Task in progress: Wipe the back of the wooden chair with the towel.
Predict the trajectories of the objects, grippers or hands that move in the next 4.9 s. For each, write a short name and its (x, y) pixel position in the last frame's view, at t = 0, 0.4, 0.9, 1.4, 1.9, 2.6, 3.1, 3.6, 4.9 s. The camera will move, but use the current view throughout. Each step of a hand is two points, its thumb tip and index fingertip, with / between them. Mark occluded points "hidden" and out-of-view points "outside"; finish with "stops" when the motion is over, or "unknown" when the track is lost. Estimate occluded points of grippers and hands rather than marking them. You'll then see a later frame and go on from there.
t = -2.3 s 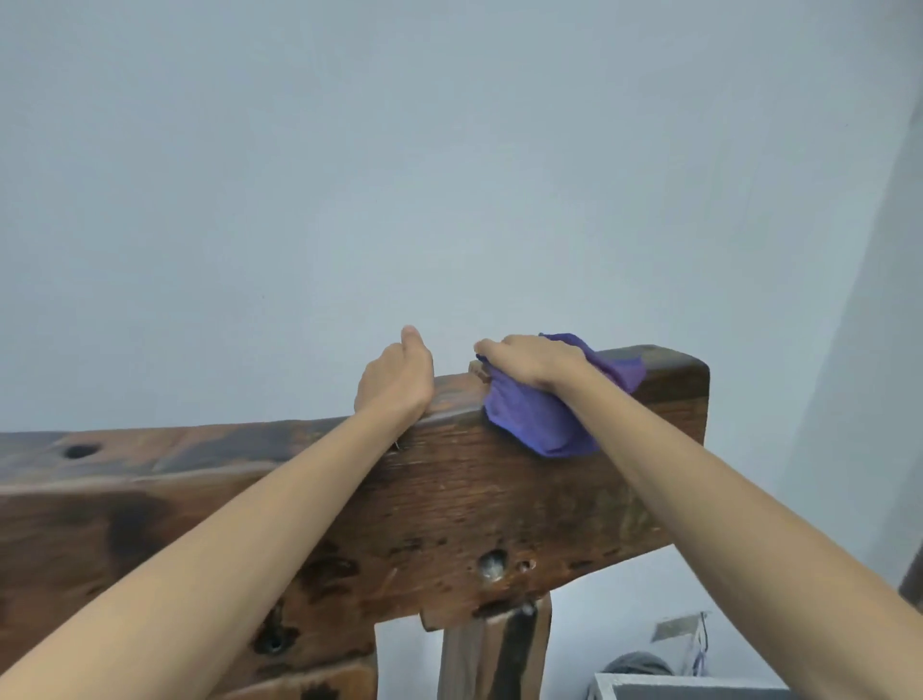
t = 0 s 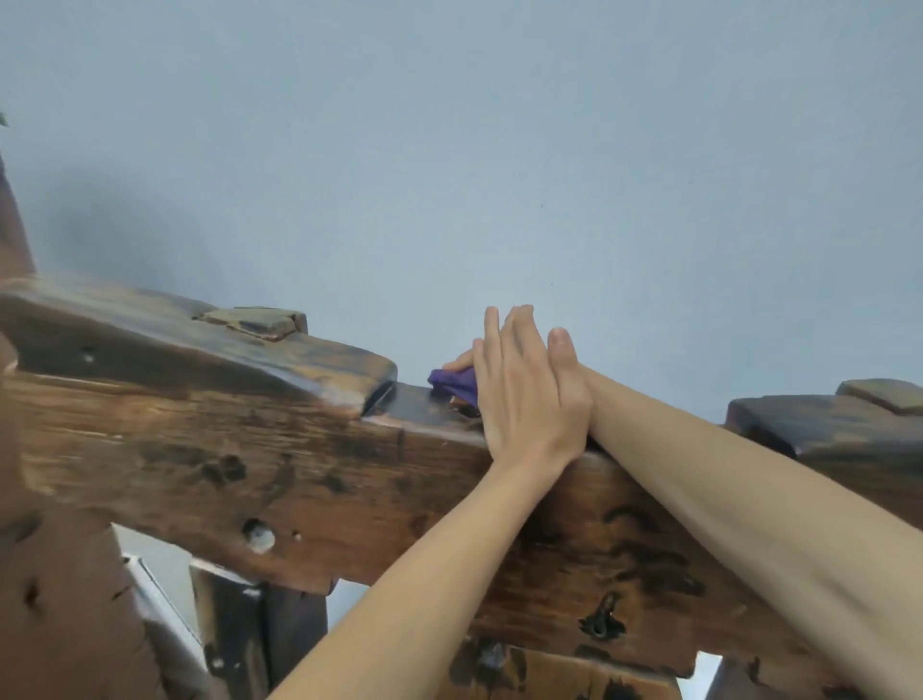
purple towel: (454, 384) (481, 422) (514, 466) outside outside outside outside outside (854, 458)
left hand: (550, 335)/(526, 314) (457, 376)/(430, 387) unknown

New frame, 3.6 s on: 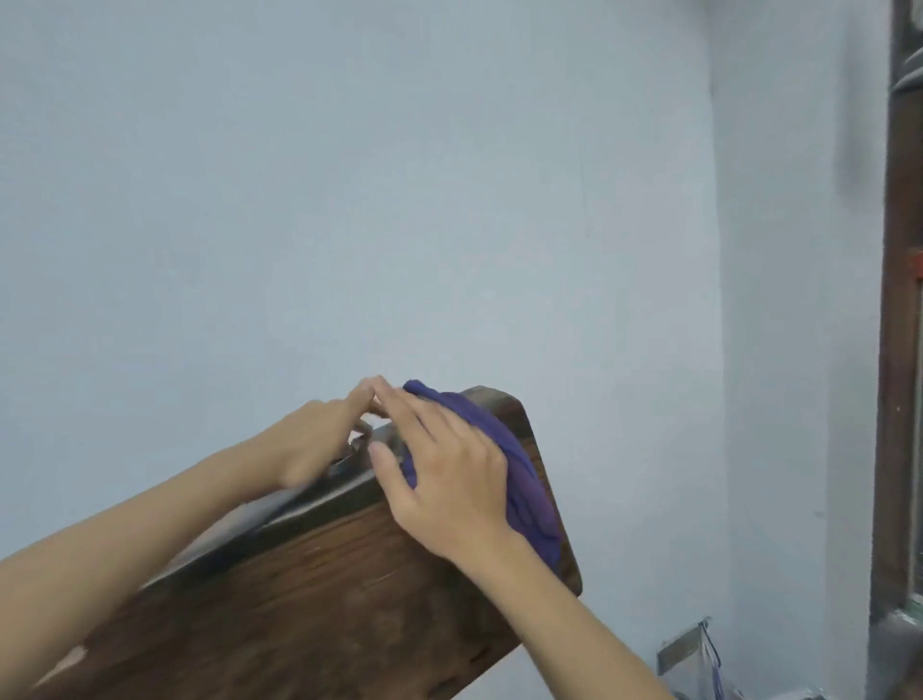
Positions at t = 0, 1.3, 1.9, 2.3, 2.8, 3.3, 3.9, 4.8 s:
purple towel: (512, 469) (262, 546) outside outside outside outside hidden outside
left hand: (375, 369)/(408, 407) outside outside outside unknown
right hand: (376, 445)/(385, 384) (155, 522)/(180, 537) outside outside outside outside unknown

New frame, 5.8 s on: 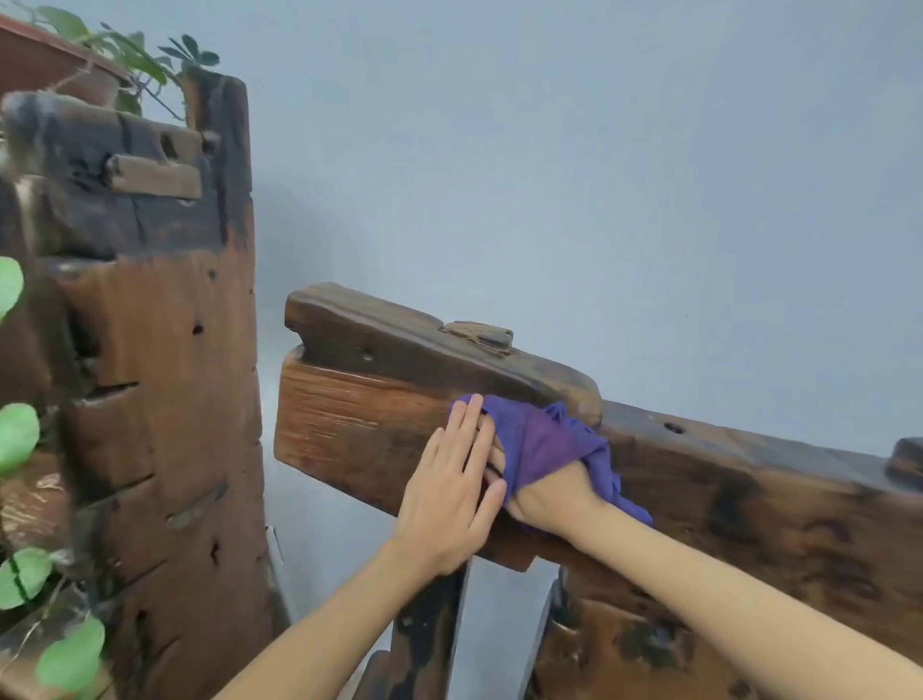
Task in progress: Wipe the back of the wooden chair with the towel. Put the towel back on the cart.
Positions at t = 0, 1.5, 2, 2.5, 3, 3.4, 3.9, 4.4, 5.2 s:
purple towel: (548, 447) outside outside outside outside outside outside hidden hidden
left hand: (494, 472)/(482, 413) outside unknown
right hand: (514, 450)/(487, 457) outside unknown

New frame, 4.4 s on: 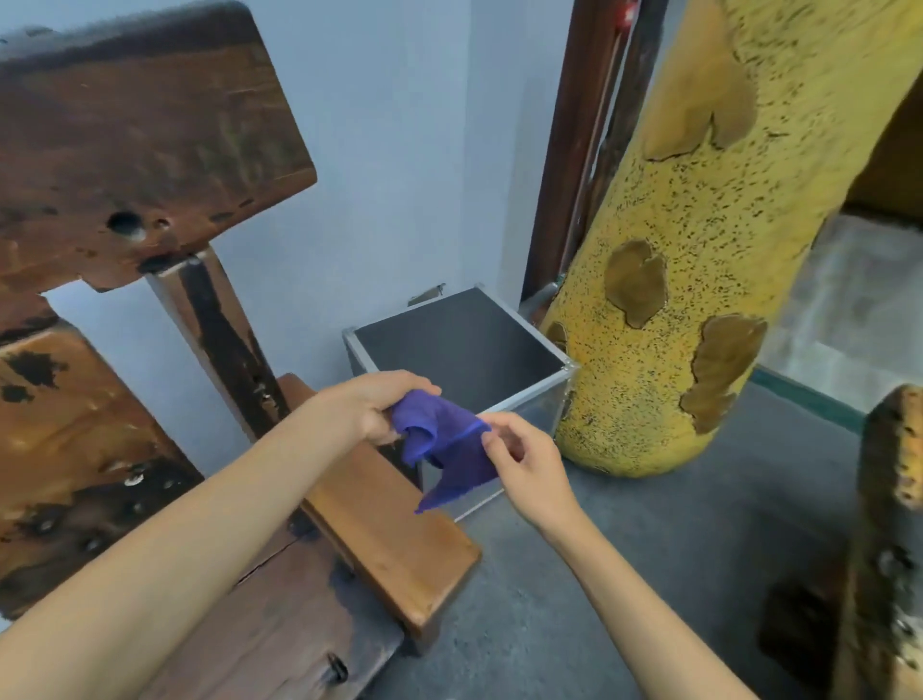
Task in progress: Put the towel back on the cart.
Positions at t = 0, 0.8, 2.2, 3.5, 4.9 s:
purple towel: (444, 440) (791, 373) outside outside outside
left hand: (439, 401)/(433, 405) (768, 319)/(745, 340) outside outside outside
right hand: (484, 439)/(468, 427) (840, 346)/(838, 331) outside outside outside

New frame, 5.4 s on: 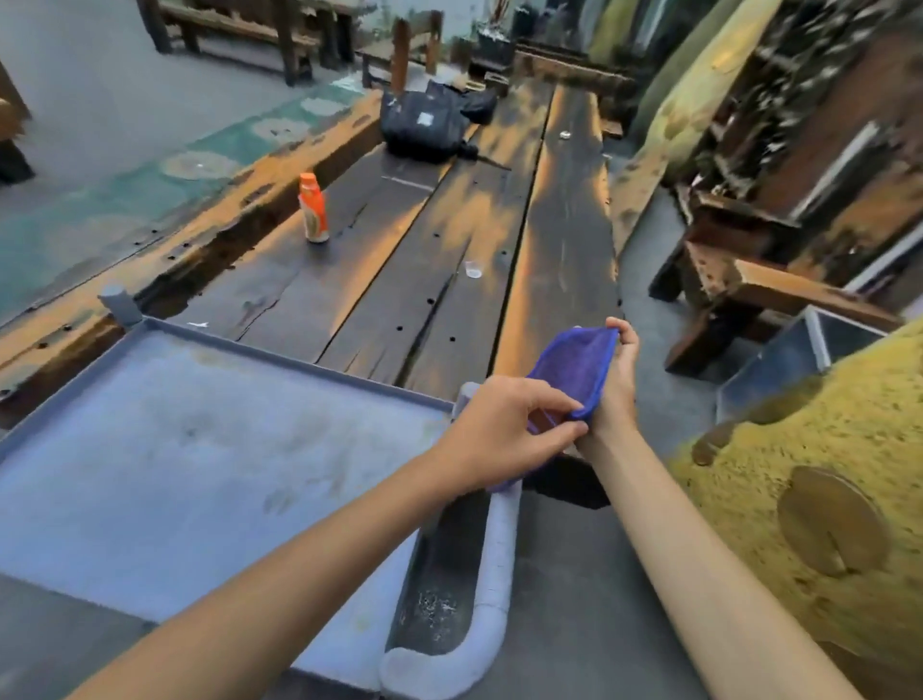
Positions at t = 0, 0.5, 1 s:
purple towel: (573, 371) (539, 462) (490, 508)
left hand: (577, 423)/(575, 411) (593, 530)/(594, 530) (558, 575)/(558, 570)
right hand: (617, 328)/(602, 325) (613, 444)/(603, 434) (575, 540)/(572, 533)

